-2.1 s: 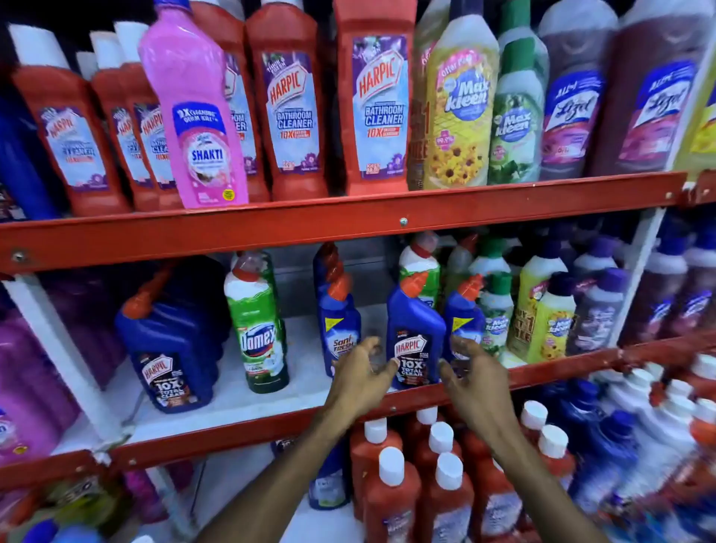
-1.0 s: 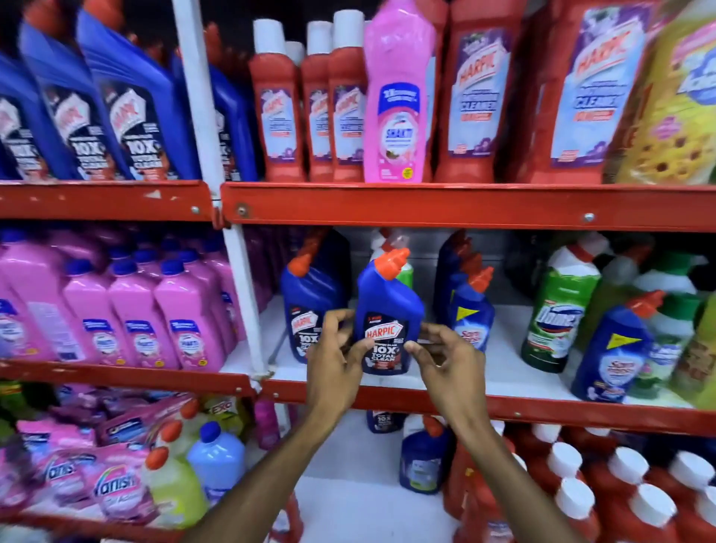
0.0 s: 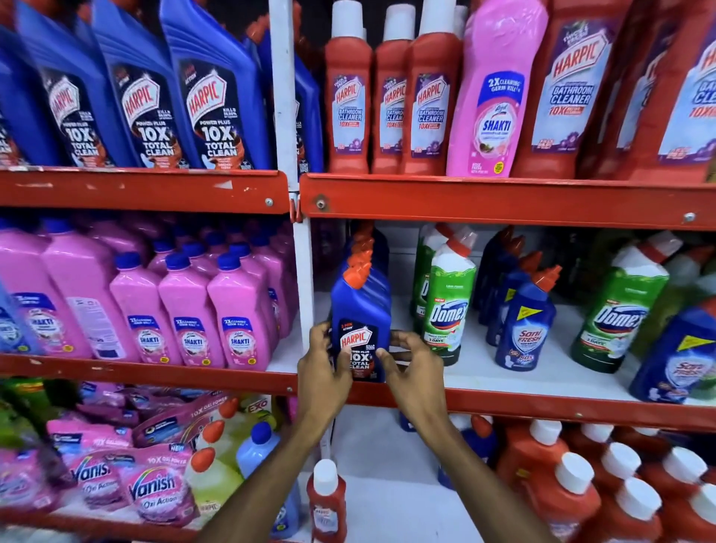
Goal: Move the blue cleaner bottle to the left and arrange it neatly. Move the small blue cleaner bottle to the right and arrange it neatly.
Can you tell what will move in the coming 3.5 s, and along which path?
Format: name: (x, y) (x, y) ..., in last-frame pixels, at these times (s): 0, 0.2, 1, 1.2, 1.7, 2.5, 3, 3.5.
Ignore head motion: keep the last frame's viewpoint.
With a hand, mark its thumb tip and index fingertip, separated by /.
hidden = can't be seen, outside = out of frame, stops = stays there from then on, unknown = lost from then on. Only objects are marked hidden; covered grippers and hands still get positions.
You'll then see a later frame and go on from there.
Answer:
small blue Sani Fresh bottle: (680, 356) (680, 356) (680, 356) (679, 350) (644, 329) (542, 340) (544, 340) (556, 343)
left hand: (346, 351)/(335, 326) (365, 348)/(355, 318) (650, 383)/(640, 344) (674, 378)/(660, 339) (633, 351)/(624, 321) (532, 364)/(520, 335) (538, 362)/(519, 333) (538, 355)/(526, 333)
right hand: (382, 350)/(387, 335) (407, 358)/(416, 327) (703, 393)/outside (709, 392)/(713, 359) (664, 358)/(667, 337) (560, 364)/(556, 349) (558, 364)/(554, 349) (593, 364)/(592, 353)

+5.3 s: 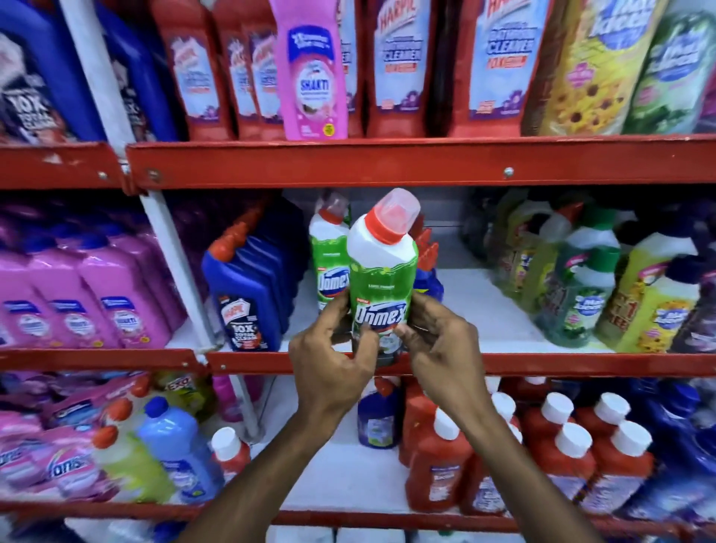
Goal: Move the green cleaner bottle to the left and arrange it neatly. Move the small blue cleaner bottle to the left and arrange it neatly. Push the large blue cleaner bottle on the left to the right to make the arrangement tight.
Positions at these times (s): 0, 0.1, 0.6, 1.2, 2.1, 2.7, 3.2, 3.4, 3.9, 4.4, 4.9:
small blue Sani Fresh bottle: (426, 284) (426, 284) (426, 284) (426, 284) (426, 284) (426, 284) (426, 284) (421, 303) (416, 301) stops
green Domex cleaner bottle: (380, 282) (356, 281) (328, 280) stops
left hand: (366, 325)/(358, 293) (340, 321)/(334, 291) (313, 308)/(309, 279) (311, 315)/(301, 293) (323, 304)/(320, 288) (321, 320)/(321, 305) (405, 303)/(383, 285) (411, 294)/(395, 284) (399, 305)/(400, 292) (378, 322)/(372, 304) (199, 326)/(207, 308)
right hand: (400, 329)/(390, 293) (373, 324)/(361, 292) (345, 312)/(338, 284) (345, 312)/(355, 289) (349, 293)/(338, 292) (398, 322)/(376, 313) (465, 294)/(454, 284) (449, 291)/(414, 297) (439, 294)/(407, 299) (479, 309)/(468, 296) (302, 328)/(286, 321)

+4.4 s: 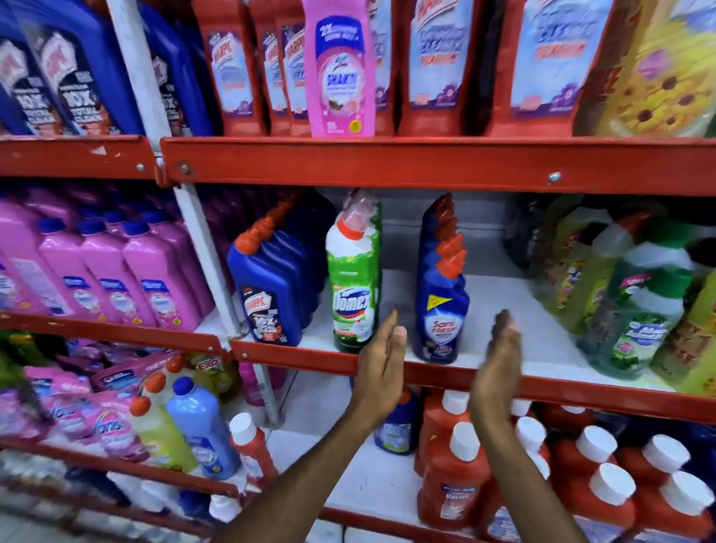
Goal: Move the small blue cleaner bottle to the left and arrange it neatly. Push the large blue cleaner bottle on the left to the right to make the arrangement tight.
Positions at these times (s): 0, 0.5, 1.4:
left hand: (399, 327)/(397, 308) (224, 315)/(233, 298) (246, 290)/(264, 289)
right hand: (513, 325)/(503, 309) (319, 328)/(306, 318) (286, 289)/(294, 291)

